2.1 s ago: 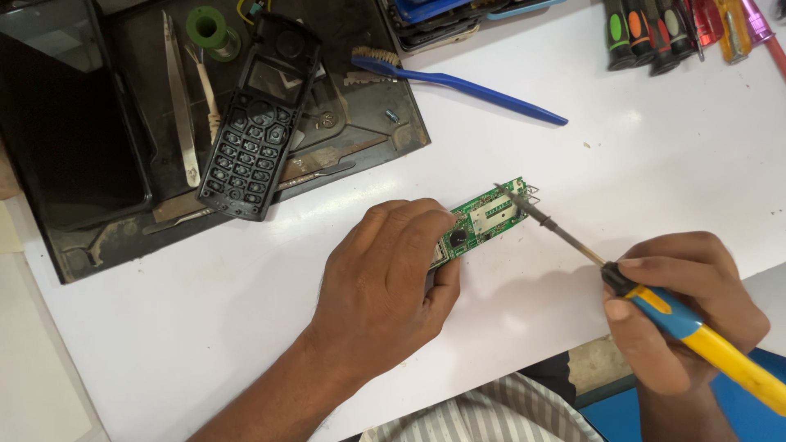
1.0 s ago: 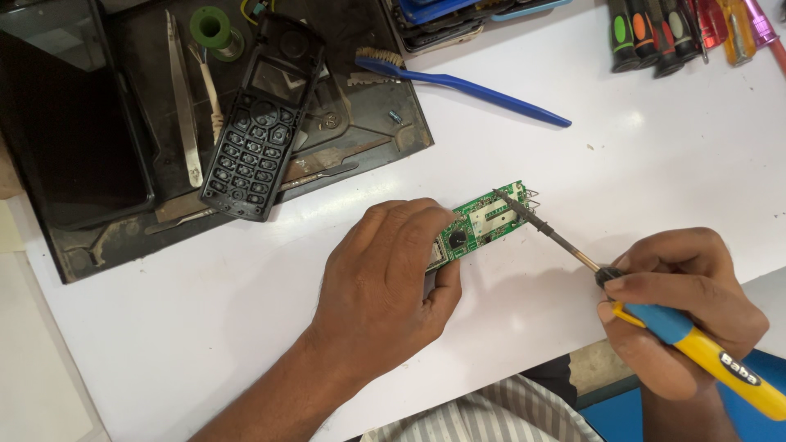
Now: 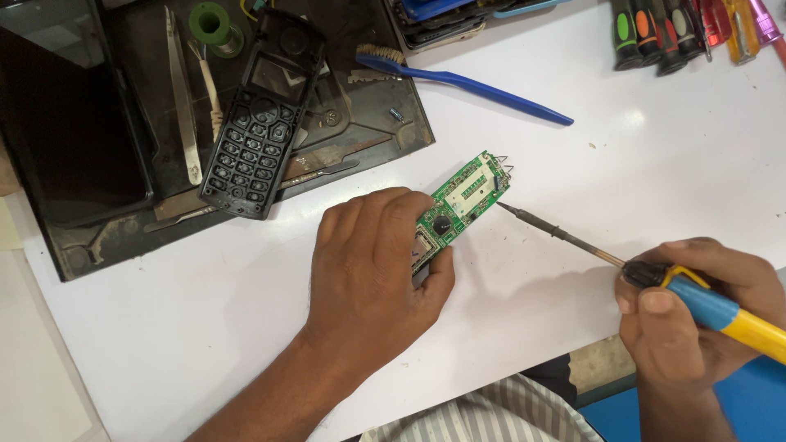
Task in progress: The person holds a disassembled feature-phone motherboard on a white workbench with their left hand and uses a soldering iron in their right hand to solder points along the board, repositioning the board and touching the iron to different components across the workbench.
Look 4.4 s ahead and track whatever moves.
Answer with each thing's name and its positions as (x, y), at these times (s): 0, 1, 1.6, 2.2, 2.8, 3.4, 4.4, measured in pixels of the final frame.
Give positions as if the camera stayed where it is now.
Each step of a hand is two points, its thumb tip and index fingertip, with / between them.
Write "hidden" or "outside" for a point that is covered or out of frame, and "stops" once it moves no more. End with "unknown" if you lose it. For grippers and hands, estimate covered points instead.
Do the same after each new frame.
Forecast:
yellow and blue soldering iron: (669, 285) (645, 305) stops
right hand: (651, 279)/(682, 251) (613, 294)/(645, 276) (611, 294)/(644, 275) (611, 293)/(643, 277) (613, 294)/(643, 273) stops

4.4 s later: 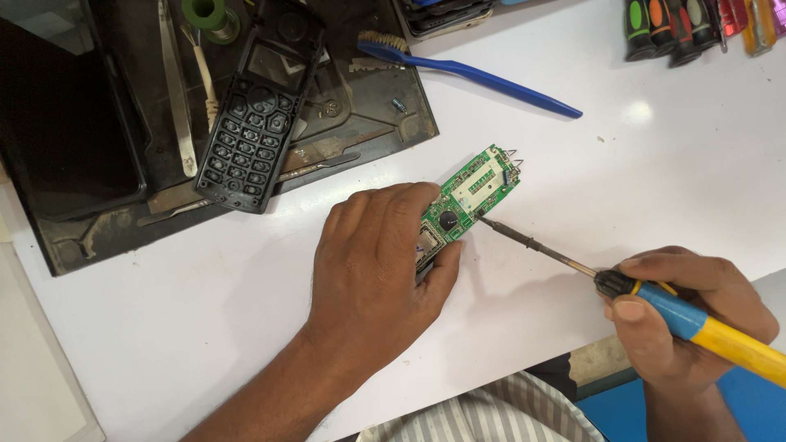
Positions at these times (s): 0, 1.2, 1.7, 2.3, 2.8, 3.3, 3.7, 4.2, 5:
left hand: (451, 248)/(428, 186) (452, 249)/(429, 187) (452, 248)/(430, 189) (452, 248)/(430, 189) (451, 249)/(428, 189) (451, 249)/(427, 183) (443, 258)/(411, 179) (445, 249)/(427, 185) (447, 248)/(426, 185)

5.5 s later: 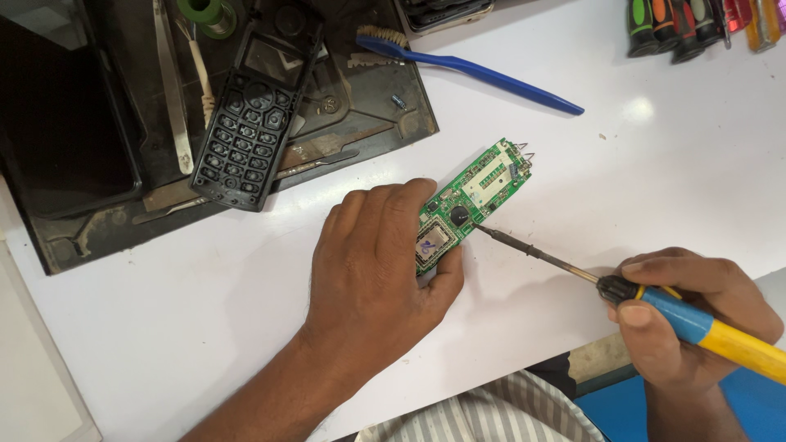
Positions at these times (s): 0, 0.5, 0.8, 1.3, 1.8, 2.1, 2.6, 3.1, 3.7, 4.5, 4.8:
yellow and blue soldering iron: (646, 302) (648, 303) (648, 304) (648, 304) (646, 304) (647, 304) (648, 305) (648, 305) (646, 303) (675, 302) (686, 294)
left hand: (446, 246)/(425, 182) (446, 247)/(425, 183) (446, 247)/(425, 184) (445, 247)/(424, 184) (446, 248)/(425, 184) (447, 249)/(425, 182) (447, 249)/(425, 183) (447, 249)/(425, 183) (447, 248)/(425, 185) (451, 267)/(418, 195) (433, 255)/(415, 204)
right hand: (621, 292)/(648, 269) (624, 294)/(649, 270) (622, 295)/(649, 272) (622, 294)/(648, 271) (623, 293)/(647, 270) (624, 293)/(648, 271) (624, 294)/(648, 271) (623, 294)/(649, 271) (624, 293)/(646, 268) (676, 288)/(682, 271) (677, 271)/(696, 266)

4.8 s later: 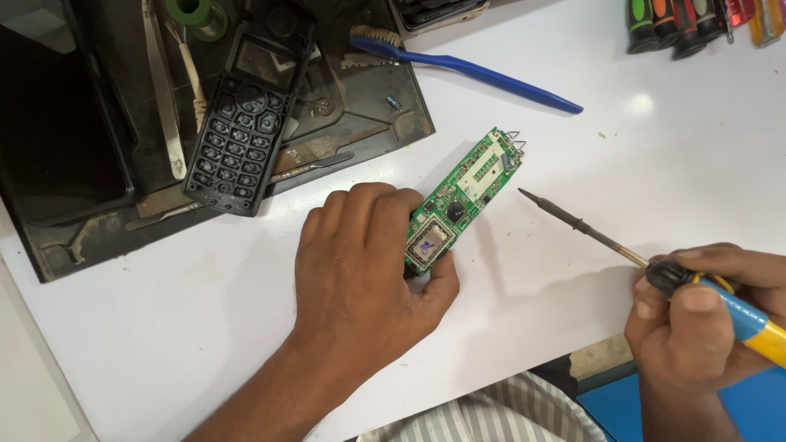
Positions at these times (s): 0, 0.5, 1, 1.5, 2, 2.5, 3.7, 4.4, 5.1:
yellow and blue soldering iron: (688, 290) (667, 283) (668, 291) (667, 292) (658, 297) stops
right hand: (679, 267)/(698, 261) (665, 270)/(679, 261) (666, 272)/(678, 263) (657, 273)/(677, 264) (651, 283)/(672, 262) stops

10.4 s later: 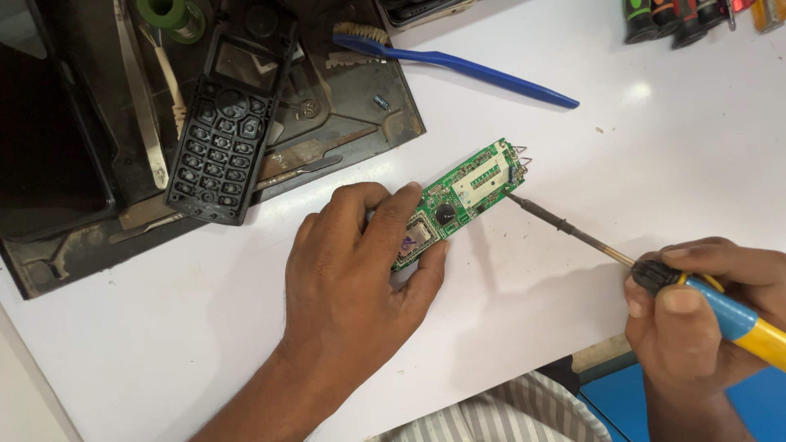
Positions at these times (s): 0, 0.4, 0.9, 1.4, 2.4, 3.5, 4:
green phone circuit board: (454, 205) (454, 204) (453, 205) (459, 211) (458, 208) (471, 159) (505, 126)
yellow and blue soldering iron: (675, 287) (663, 298) (655, 306) (669, 309) (656, 305) (673, 219) (728, 203)
left hand: (436, 251)/(413, 190) (435, 250)/(412, 189) (434, 250)/(411, 189) (443, 260)/(411, 195) (444, 264)/(415, 204) (457, 211)/(431, 161) (483, 171)/(454, 134)
right hand: (669, 278)/(685, 258) (655, 287)/(676, 259) (641, 293)/(664, 266) (669, 292)/(676, 272) (640, 289)/(666, 263) (650, 209)/(685, 195) (719, 189)/(720, 192)

